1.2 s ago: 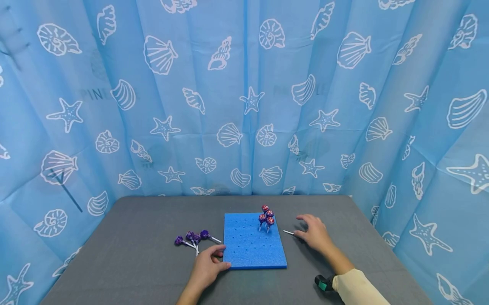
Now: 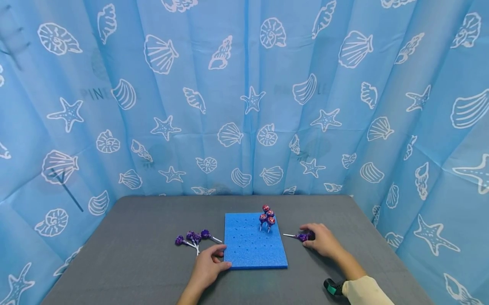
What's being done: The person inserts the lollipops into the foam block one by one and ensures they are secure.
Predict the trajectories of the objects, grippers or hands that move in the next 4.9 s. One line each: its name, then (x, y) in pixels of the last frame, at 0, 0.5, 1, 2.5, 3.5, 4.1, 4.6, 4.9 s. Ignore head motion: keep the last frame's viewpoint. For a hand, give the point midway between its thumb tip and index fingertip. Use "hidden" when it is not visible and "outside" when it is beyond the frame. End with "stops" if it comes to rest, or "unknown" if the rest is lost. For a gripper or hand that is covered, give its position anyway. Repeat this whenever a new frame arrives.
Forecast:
purple-wrapped lollipop: (299, 237) (297, 234) (294, 230) (283, 238) (274, 235) stops
right hand: (307, 237) (306, 235) (303, 233) (291, 236) (279, 231) (277, 231) (277, 231) (281, 229)

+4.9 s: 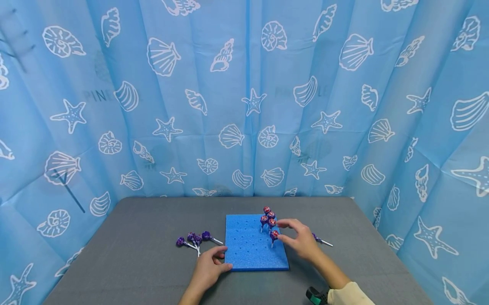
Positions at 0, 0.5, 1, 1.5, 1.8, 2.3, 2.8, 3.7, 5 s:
purple-wrapped lollipop: (318, 239) (318, 239) (318, 239) (318, 239) (318, 239) (313, 237) (312, 234) (301, 224) (285, 213)
right hand: (282, 231) (299, 231) (310, 235) (317, 237) (316, 236) (314, 235) (312, 232) (300, 223) (287, 212)

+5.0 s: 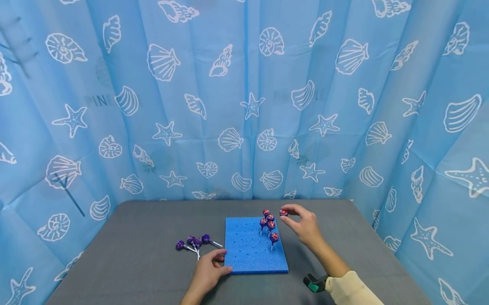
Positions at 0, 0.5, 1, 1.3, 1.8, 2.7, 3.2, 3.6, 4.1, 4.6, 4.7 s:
purple-wrapped lollipop: (283, 213) (276, 217) (270, 224) (266, 229) (264, 233) stops
right hand: (286, 214) (280, 215) (272, 223) (269, 227) (267, 230) (266, 231) (266, 229) (267, 226) (281, 223) (287, 229) (286, 231)

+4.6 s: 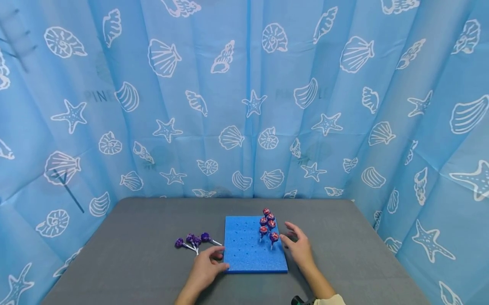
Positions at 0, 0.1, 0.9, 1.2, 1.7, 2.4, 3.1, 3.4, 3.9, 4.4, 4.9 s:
dark purple-wrapped lollipop: (209, 239) (209, 239) (209, 239) (209, 239) (209, 238) (209, 230) (213, 223) (217, 220) (224, 219) (227, 217) (234, 213)
left hand: (232, 258) (231, 256) (220, 231) (218, 232) (214, 233) (214, 229) (217, 223) (220, 221) (228, 218) (232, 216) (240, 211)
right hand: (287, 229) (286, 231) (285, 235) (284, 236) (285, 237) (285, 237) (283, 242) stops

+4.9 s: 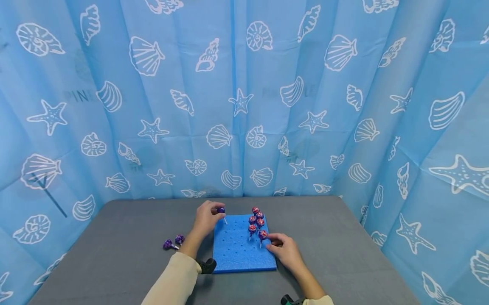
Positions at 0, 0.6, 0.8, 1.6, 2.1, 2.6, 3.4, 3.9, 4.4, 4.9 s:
purple-wrapped lollipop: hidden hidden hidden hidden hidden hidden (184, 244) (186, 241) (192, 238) (195, 231)
left hand: (229, 210) (233, 211) (233, 212) (232, 212) (224, 222) (215, 230) (199, 235) (196, 237) (200, 233) (202, 226)

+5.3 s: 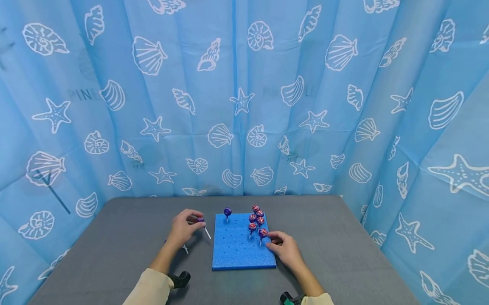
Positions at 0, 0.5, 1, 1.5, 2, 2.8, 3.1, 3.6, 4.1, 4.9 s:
purple-wrapped lollipop: (202, 224) (210, 220) (215, 219) (219, 220) (223, 218) stops
left hand: (208, 220) (215, 217) (220, 217) (225, 218) (230, 216) (234, 219) (233, 218) (230, 217) (225, 220) (209, 226)

